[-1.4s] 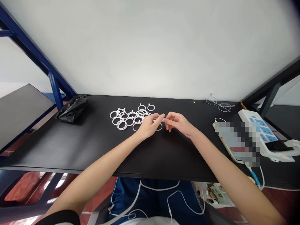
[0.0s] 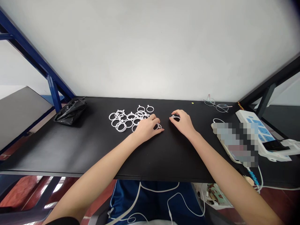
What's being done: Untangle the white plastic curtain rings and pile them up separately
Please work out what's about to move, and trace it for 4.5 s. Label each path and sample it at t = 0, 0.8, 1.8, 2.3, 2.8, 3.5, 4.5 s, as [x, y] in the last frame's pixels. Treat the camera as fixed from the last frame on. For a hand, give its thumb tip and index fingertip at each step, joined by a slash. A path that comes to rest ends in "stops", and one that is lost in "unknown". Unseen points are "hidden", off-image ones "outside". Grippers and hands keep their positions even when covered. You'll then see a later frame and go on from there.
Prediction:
white plastic curtain ring: [175, 117] [175, 123] [169, 129] [169, 127] [170, 124] [167, 122] [170, 115]
white plastic curtain ring: [177, 119] [176, 122] [172, 129] [170, 128] [170, 127] stops
right hand: [171, 118]/[172, 116] [172, 118]/[172, 118] [168, 125]/[169, 123] [170, 125]/[169, 122] [172, 123]/[169, 120] [168, 120]/[170, 120] [169, 113]/[170, 118]

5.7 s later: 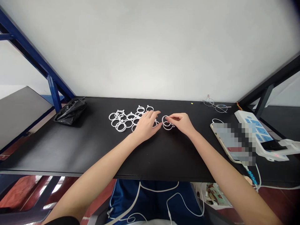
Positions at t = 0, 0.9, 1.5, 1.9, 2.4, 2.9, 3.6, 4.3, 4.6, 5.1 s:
white plastic curtain ring: [166, 120] [164, 123] [163, 122] [164, 122] [163, 125] [164, 126] [163, 128] [163, 128] [163, 128] [157, 124]
left hand: [161, 122]/[161, 114] [164, 128]/[165, 118] [165, 126]/[164, 117] [166, 128]/[164, 119] [169, 128]/[165, 130] [169, 128]/[170, 123] [171, 136]/[170, 128] [171, 135]/[170, 131] [172, 135]/[170, 131] [160, 125]/[162, 121]
right hand: [166, 118]/[166, 121] [164, 120]/[165, 122] [164, 118]/[165, 119] [166, 118]/[169, 120] [162, 122]/[168, 125] [168, 117]/[174, 127] [166, 119]/[173, 128] [167, 118]/[173, 129] [166, 119]/[173, 128] [167, 117]/[170, 123]

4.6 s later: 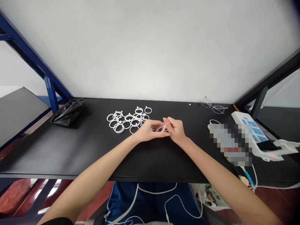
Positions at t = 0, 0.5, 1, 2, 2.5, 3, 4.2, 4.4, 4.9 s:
white plastic curtain ring: [161, 129] [155, 124] hidden hidden hidden hidden hidden hidden hidden
white plastic curtain ring: hidden [164, 125] [162, 123] [163, 124] [164, 124] [162, 122] [156, 123] stops
left hand: [169, 136]/[168, 131] [158, 126]/[160, 122] [158, 126]/[159, 122] [158, 126]/[160, 123] [158, 126]/[160, 123] [161, 128]/[159, 126] [157, 115]/[151, 122] [154, 114]/[150, 123] [156, 116]/[156, 125]
right hand: [164, 120]/[170, 129] [165, 117]/[168, 124] [164, 120]/[165, 122] [168, 122]/[166, 121] [168, 121]/[166, 120] [164, 119]/[164, 121] [159, 123]/[159, 123] [159, 123]/[159, 125] [161, 123]/[162, 129]

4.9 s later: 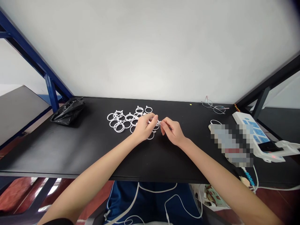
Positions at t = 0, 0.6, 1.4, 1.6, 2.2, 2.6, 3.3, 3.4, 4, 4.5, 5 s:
white plastic curtain ring: [156, 123] [158, 123] [157, 124] [157, 124] [157, 124] [157, 123] [164, 114] [168, 111] [160, 118] [155, 121] hidden
pile of white curtain rings: [131, 120] [131, 120] [131, 120] [131, 120] [131, 120] [131, 120] [131, 120] [131, 120] [131, 120] [140, 120] [150, 119]
left hand: [157, 116]/[156, 124] [158, 116]/[158, 125] [158, 119]/[158, 126] [158, 119]/[158, 126] [159, 120]/[158, 126] [159, 119]/[159, 125] [153, 127]/[161, 111] [151, 129]/[161, 116] [139, 109]/[141, 105] [130, 116]/[125, 109] [147, 124]/[146, 110]
right hand: [162, 123]/[163, 129] [163, 122]/[165, 129] [162, 123]/[164, 130] [162, 122]/[164, 130] [161, 122]/[164, 130] [161, 123]/[162, 129] [170, 113]/[168, 119] [174, 111]/[172, 116] [165, 117]/[165, 123] [160, 120]/[160, 121] [147, 131]/[151, 110]

